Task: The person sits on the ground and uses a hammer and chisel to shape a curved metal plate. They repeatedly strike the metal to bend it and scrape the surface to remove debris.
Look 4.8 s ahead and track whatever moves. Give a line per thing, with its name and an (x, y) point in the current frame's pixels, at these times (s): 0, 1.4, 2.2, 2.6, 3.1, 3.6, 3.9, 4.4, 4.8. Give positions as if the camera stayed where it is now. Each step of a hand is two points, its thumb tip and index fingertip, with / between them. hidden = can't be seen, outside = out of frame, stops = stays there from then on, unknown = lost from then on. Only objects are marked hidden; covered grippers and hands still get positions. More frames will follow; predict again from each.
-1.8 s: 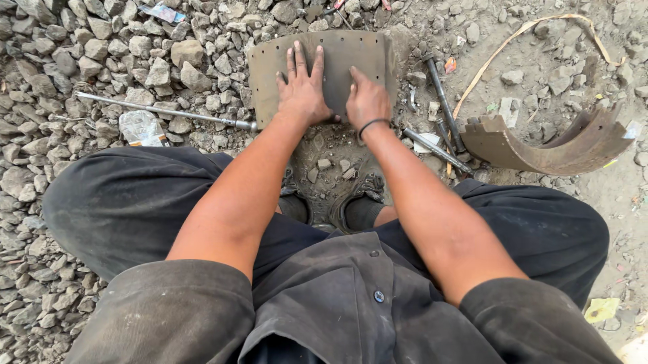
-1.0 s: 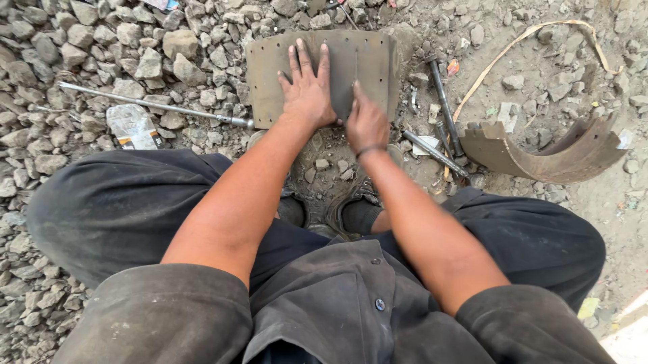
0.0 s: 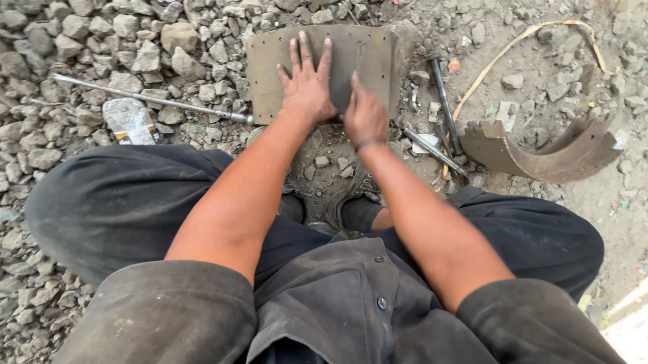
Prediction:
left hand: (340, 117)/(325, 35) (341, 119)/(326, 38) (341, 116)/(326, 39) (337, 115)/(327, 41) (329, 100)/(326, 40) (330, 93)/(326, 41) (331, 84)/(328, 41) stops
right hand: (355, 92)/(355, 73) (354, 105)/(352, 83) (353, 76)/(352, 54) (351, 64)/(349, 45) (348, 59)/(344, 40) (355, 52)/(352, 35) (352, 100)/(351, 78) (349, 97)/(346, 76) (349, 113)/(343, 89)

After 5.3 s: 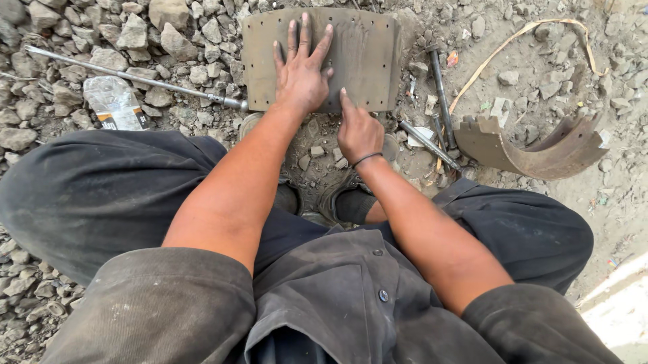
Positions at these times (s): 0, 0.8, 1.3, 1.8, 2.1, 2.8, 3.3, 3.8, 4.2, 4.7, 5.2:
small flat metal scraper blade: hidden hidden (368, 101) (369, 96) (371, 90) (381, 90) (380, 90) (380, 91) (380, 92) (388, 106) (384, 107)
left hand: (328, 71)/(330, 27) (329, 70)/(329, 23) (329, 69)/(328, 21) (337, 69)/(330, 19) (348, 79)/(327, 17) (347, 79)/(326, 18) (345, 78)/(326, 18) (344, 78)/(325, 19) (344, 79)/(325, 19) (344, 76)/(325, 16) (341, 76)/(322, 15)
right hand: (348, 103)/(343, 79) (366, 96)/(367, 81) (364, 105)/(372, 85) (371, 108)/(373, 87) (368, 104)/(371, 84) (369, 98)/(372, 85) (366, 98)/(367, 87) (366, 95)/(370, 82) (379, 98)/(387, 85) (386, 117)/(390, 105) (386, 116)/(386, 105)

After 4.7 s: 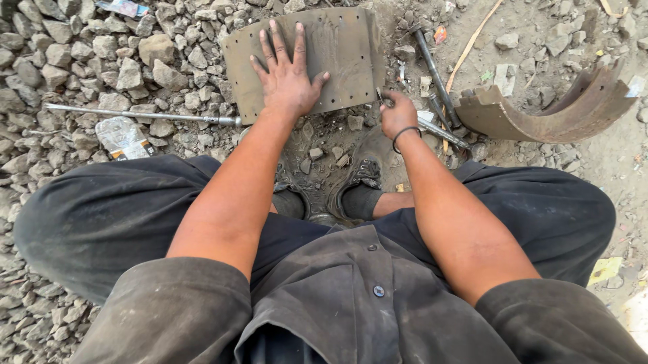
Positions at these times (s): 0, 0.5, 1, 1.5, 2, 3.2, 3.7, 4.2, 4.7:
curved dark metal brake shoe with rivet holes: (300, 63) (300, 62) (300, 61) (301, 64) (320, 58) (373, 24) (346, 36) stops
small flat metal scraper blade: (382, 97) (376, 98) (374, 97) (370, 100) hidden outside outside outside outside
left hand: (327, 76)/(297, 22) (324, 76)/(294, 21) (324, 76)/(295, 22) (317, 32)/outside (314, 20)/(303, 20) outside outside outside outside
right hand: (381, 109)/(383, 95) (379, 107)/(378, 97) (380, 105)/(378, 86) (370, 95)/(368, 98) (376, 76)/(377, 82) (424, 10)/outside (399, 9)/outside outside/(417, 3) outside

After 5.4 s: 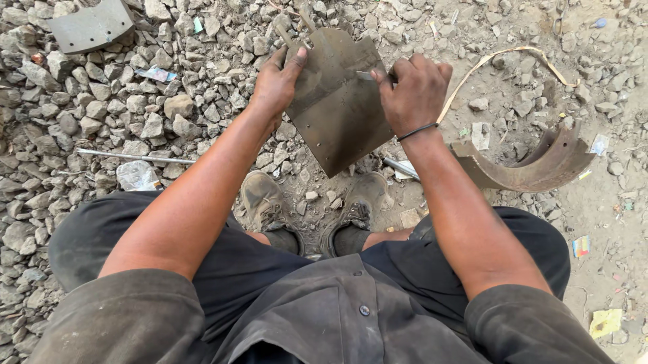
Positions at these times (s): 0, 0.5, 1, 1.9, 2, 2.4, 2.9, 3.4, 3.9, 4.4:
small flat metal scraper blade: (367, 76) (375, 68) (382, 70) (386, 66) (372, 73) (353, 82) (384, 65) (362, 81) (380, 69) (355, 80)
right hand: (380, 68)/(403, 76) (368, 65)/(394, 78) (383, 63)/(407, 79) (378, 68)/(401, 80) (375, 68)/(399, 81) (373, 72)/(395, 80) (376, 64)/(398, 77) (375, 71)/(398, 82) (369, 68)/(397, 81) (361, 72)/(384, 86)

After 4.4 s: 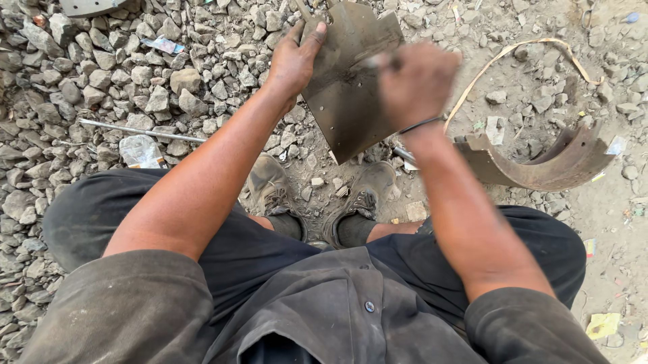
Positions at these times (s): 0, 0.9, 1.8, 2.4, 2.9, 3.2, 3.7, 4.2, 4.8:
small flat metal scraper blade: (373, 62) (378, 58) (347, 78) (407, 44) (342, 79) (362, 67) (332, 84) (368, 58) (332, 86)
right hand: (380, 53)/(403, 70) (378, 56)/(399, 72) (365, 59)/(393, 75) (389, 46)/(415, 63) (363, 63)/(391, 74) (356, 62)/(384, 74) (347, 72)/(372, 78) (358, 62)/(375, 68) (347, 73)/(371, 82)

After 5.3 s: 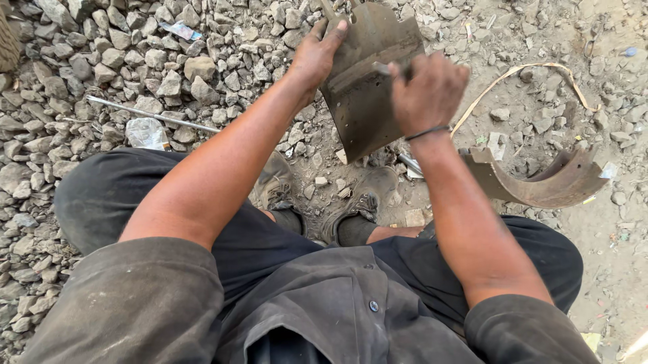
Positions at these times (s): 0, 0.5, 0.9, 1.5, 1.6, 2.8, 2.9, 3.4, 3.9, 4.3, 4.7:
small flat metal scraper blade: (383, 69) (335, 99) (361, 83) (366, 83) (346, 92) (368, 78) (387, 68) (368, 77) (351, 86) (359, 80) (371, 70)
right hand: (371, 71)/(391, 81) (354, 82)/(376, 90) (365, 75)/(388, 83) (372, 75)/(395, 88) (367, 75)/(388, 83) (371, 73)/(393, 83) (374, 70)/(394, 81) (353, 84)/(376, 94) (370, 77)/(388, 87) (382, 64)/(400, 77) (389, 59)/(410, 71)

